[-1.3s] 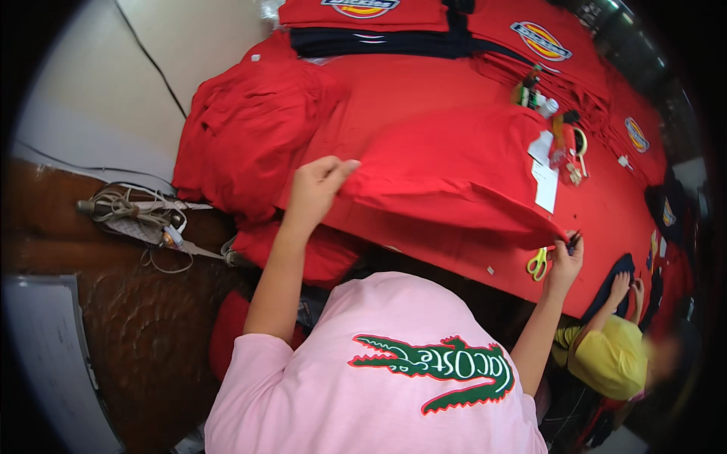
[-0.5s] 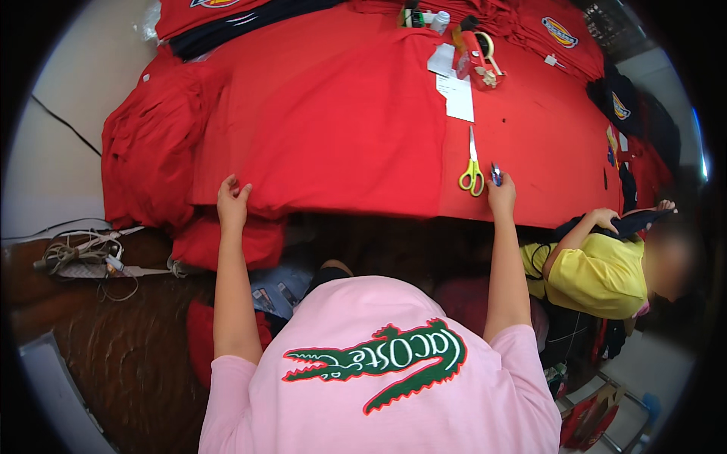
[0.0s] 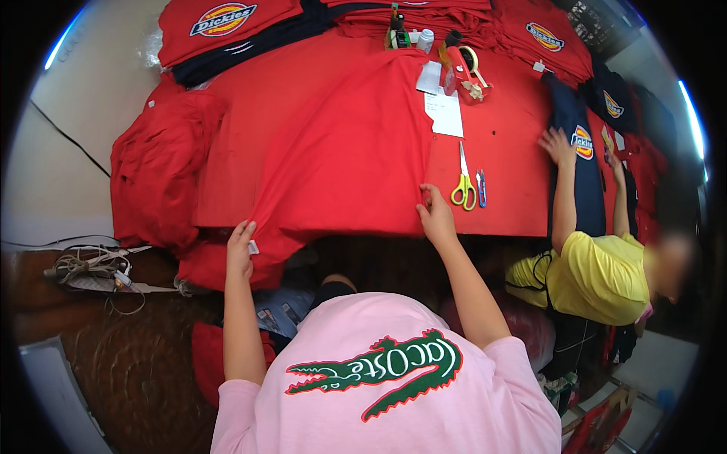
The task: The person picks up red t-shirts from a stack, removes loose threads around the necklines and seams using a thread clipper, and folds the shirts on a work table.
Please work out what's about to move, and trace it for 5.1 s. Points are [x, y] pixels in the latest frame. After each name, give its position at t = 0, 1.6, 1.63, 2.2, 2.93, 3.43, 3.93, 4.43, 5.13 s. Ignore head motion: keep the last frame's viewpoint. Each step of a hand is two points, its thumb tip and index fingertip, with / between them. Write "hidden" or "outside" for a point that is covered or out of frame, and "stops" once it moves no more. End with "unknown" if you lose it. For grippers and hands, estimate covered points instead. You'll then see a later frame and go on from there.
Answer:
red sleeveless Dickies t-shirt: [346, 159] [361, 169] [358, 162] [355, 160] [349, 119] [330, 138] [326, 168] [357, 181] [365, 171]
left hand: [251, 225]/[252, 220] [298, 122]/[328, 129] [289, 118]/[318, 122] [248, 97]/[257, 98] [245, 59]/[273, 57] [188, 91]/[247, 81] [230, 93]/[316, 108] [307, 148]/[345, 169] [282, 189]/[281, 183]
right hand: [419, 208]/[425, 189] [405, 116]/[410, 119] [411, 109]/[412, 110] [436, 91]/[430, 92] [490, 82]/[462, 72] [521, 107]/[485, 89] [392, 134]/[394, 116] [405, 114]/[388, 121] [506, 116]/[477, 102]

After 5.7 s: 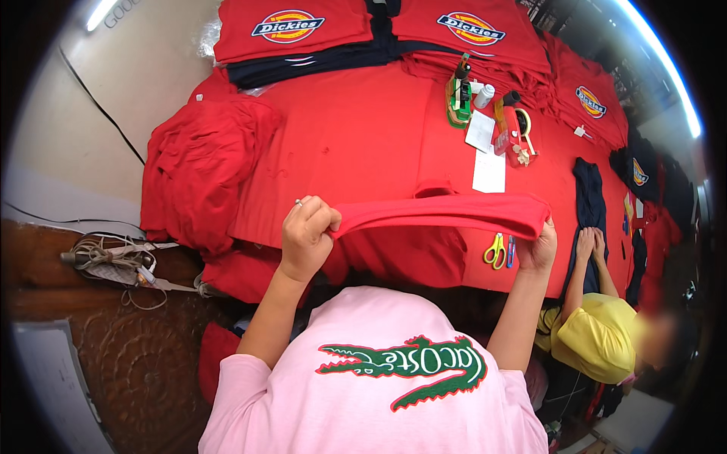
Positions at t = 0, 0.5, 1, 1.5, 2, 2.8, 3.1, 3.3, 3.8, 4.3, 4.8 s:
red sleeveless Dickies t-shirt: [409, 233] [421, 237] [388, 175] [377, 196] [382, 194] [327, 183] [317, 201] [346, 218] [372, 223] [373, 217] [357, 210]
left hand: [327, 220]/[331, 223] [332, 227]/[334, 234] [287, 185]/[287, 176] [368, 204]/[369, 197] [437, 147]/[428, 133] [270, 130]/[297, 109] [244, 148]/[255, 130] [251, 141]/[258, 133] [277, 127]/[281, 137] [285, 121]/[290, 121] [295, 115]/[307, 116]
right hand: [533, 213]/[533, 199] [549, 219]/[551, 213] [427, 75]/[441, 46] [454, 236]/[467, 229] [431, 244]/[437, 245] [401, 270]/[404, 267] [400, 264]/[402, 262] [430, 243]/[425, 252] [466, 243]/[454, 247] [465, 239]/[451, 242] [470, 232]/[457, 229]

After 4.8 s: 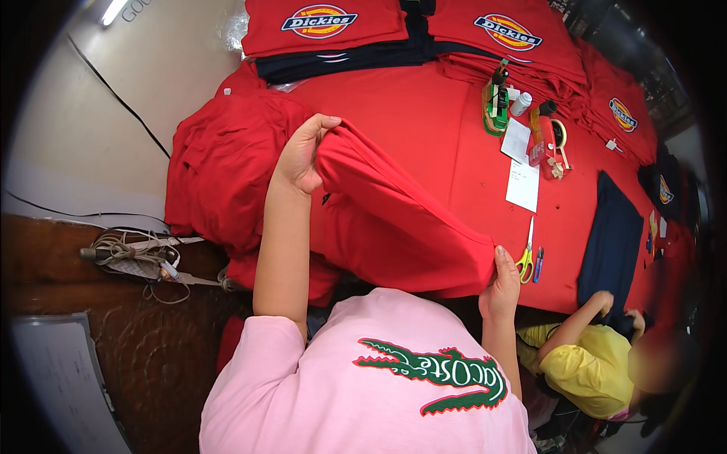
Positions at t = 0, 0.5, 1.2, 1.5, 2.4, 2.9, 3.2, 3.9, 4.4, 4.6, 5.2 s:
red sleeveless Dickies t-shirt: [392, 221] [415, 214] [420, 205] [423, 170] [420, 202] [401, 251] [404, 255] [449, 265] [440, 280] [427, 311] [460, 264]
left hand: [330, 119]/[343, 121] [347, 135]/[348, 126] [328, 118]/[327, 114] [371, 166]/[371, 149] [348, 222]/[354, 217] [378, 302]/[376, 295] [379, 294]/[378, 278] [390, 205]/[448, 213] [413, 246]/[428, 246] [447, 268]/[460, 263] [287, 232]/[321, 228]
right hand: [503, 248]/[490, 245] [527, 242]/[519, 237] [548, 184]/[548, 182] [470, 198]/[479, 178] [445, 292]/[443, 278] [415, 314]/[421, 286] [402, 302]/[399, 294] [478, 298]/[515, 258] [538, 294]/[496, 276] [497, 354]/[459, 350] [600, 280]/[602, 270]

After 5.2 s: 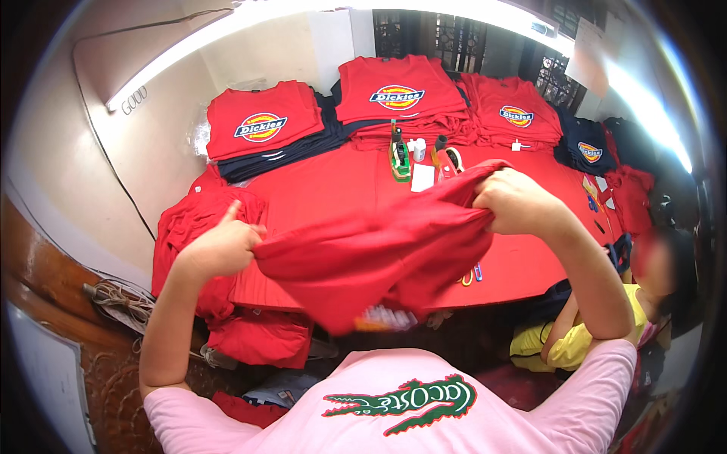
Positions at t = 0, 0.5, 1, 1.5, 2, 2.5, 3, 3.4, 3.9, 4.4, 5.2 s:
red sleeveless Dickies t-shirt: [375, 261] [364, 189] [345, 186] [353, 200] [326, 207] [344, 239] [345, 264] [341, 249] [341, 249] [341, 249] [342, 257]
blue thread clipper: [477, 272] [477, 272] [477, 272] [477, 272] [477, 272] [477, 272] [477, 272] [477, 272] [479, 263] [485, 277] [361, 256]
yellow-handled scissors: [466, 276] [466, 276] [466, 276] [466, 276] [466, 276] [466, 276] [466, 276] [466, 276] [466, 276] [466, 263] [456, 254]
left hand: [247, 252]/[269, 252] [225, 278]/[240, 278] [134, 213]/[142, 206] [156, 162]/[165, 151] [189, 258]/[187, 257] [269, 287]/[266, 284] [271, 322]/[262, 321] [342, 285]/[337, 259] [347, 253]/[343, 246] [356, 252]/[353, 250] [351, 253]/[350, 254]
right hand: [492, 221]/[488, 213] [503, 255]/[500, 252] [538, 153]/[525, 141] [520, 113]/[521, 93] [477, 232]/[473, 222] [433, 271]/[437, 263] [444, 338]/[446, 334] [376, 282]/[373, 262] [474, 273]/[479, 265] [483, 278]/[490, 274] [358, 258]/[366, 263]

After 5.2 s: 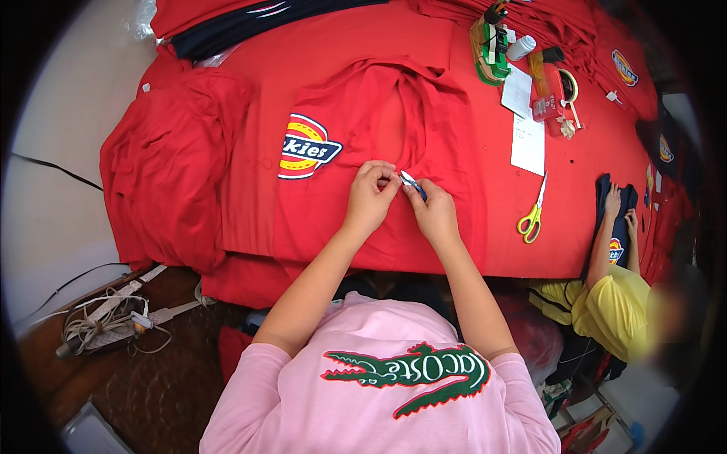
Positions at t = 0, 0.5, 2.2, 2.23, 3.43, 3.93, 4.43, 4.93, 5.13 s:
red sleeveless Dickies t-shirt: [384, 184] [377, 182] [406, 200] [406, 201] [407, 217] [399, 213] stops
blue thread clipper: [412, 185] [464, 153] [501, 161] [502, 162] [483, 205] [465, 202] [453, 207] [461, 196] [450, 207]
left hand: [398, 178]/[395, 177] [326, 304]/[327, 300] [386, 149]/[390, 162] [387, 153]/[391, 164] [437, 201]/[433, 195] [426, 204]/[426, 189] [403, 186]/[404, 183] [406, 182]/[405, 178] [408, 164]/[411, 154]
right hand: [408, 187]/[417, 194] [458, 153]/[454, 156] [486, 158]/[480, 171] [486, 161]/[481, 173] [474, 214]/[483, 199] [460, 209]/[468, 197] [440, 214]/[449, 197] [448, 199]/[455, 188] [437, 212]/[443, 194]

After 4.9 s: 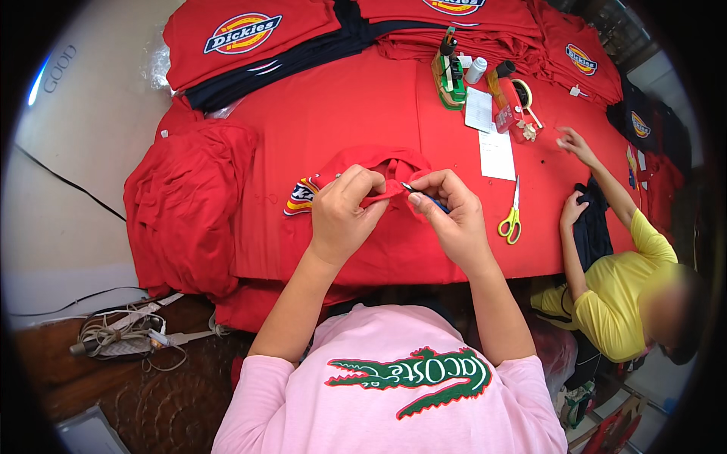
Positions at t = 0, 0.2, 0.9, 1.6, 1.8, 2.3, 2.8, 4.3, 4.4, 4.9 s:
red sleeveless Dickies t-shirt: [386, 227] [386, 228] [378, 216] [378, 216] [378, 216] [378, 219] [378, 220] [357, 251] [309, 281] [365, 239]
blue thread clipper: [425, 197] [417, 208] [401, 223] [407, 199] [404, 199] [410, 221] [413, 221] [323, 334] [342, 377] [479, 252]
left hand: [380, 193]/[376, 188] [380, 179]/[378, 169] [388, 225]/[378, 184] [390, 230]/[371, 185] [385, 221]/[376, 187] [379, 215]/[375, 214] [379, 218]/[375, 216] [327, 279]/[339, 270] [329, 284]/[338, 267] [376, 192]/[375, 171]
right hand: [412, 200]/[417, 191] [404, 210]/[408, 197] [410, 227]/[397, 200] [400, 200]/[403, 192] [400, 201]/[402, 194] [403, 215]/[404, 208] [403, 215]/[406, 211] [313, 361]/[297, 338] [346, 420]/[303, 387] [458, 261]/[463, 248]

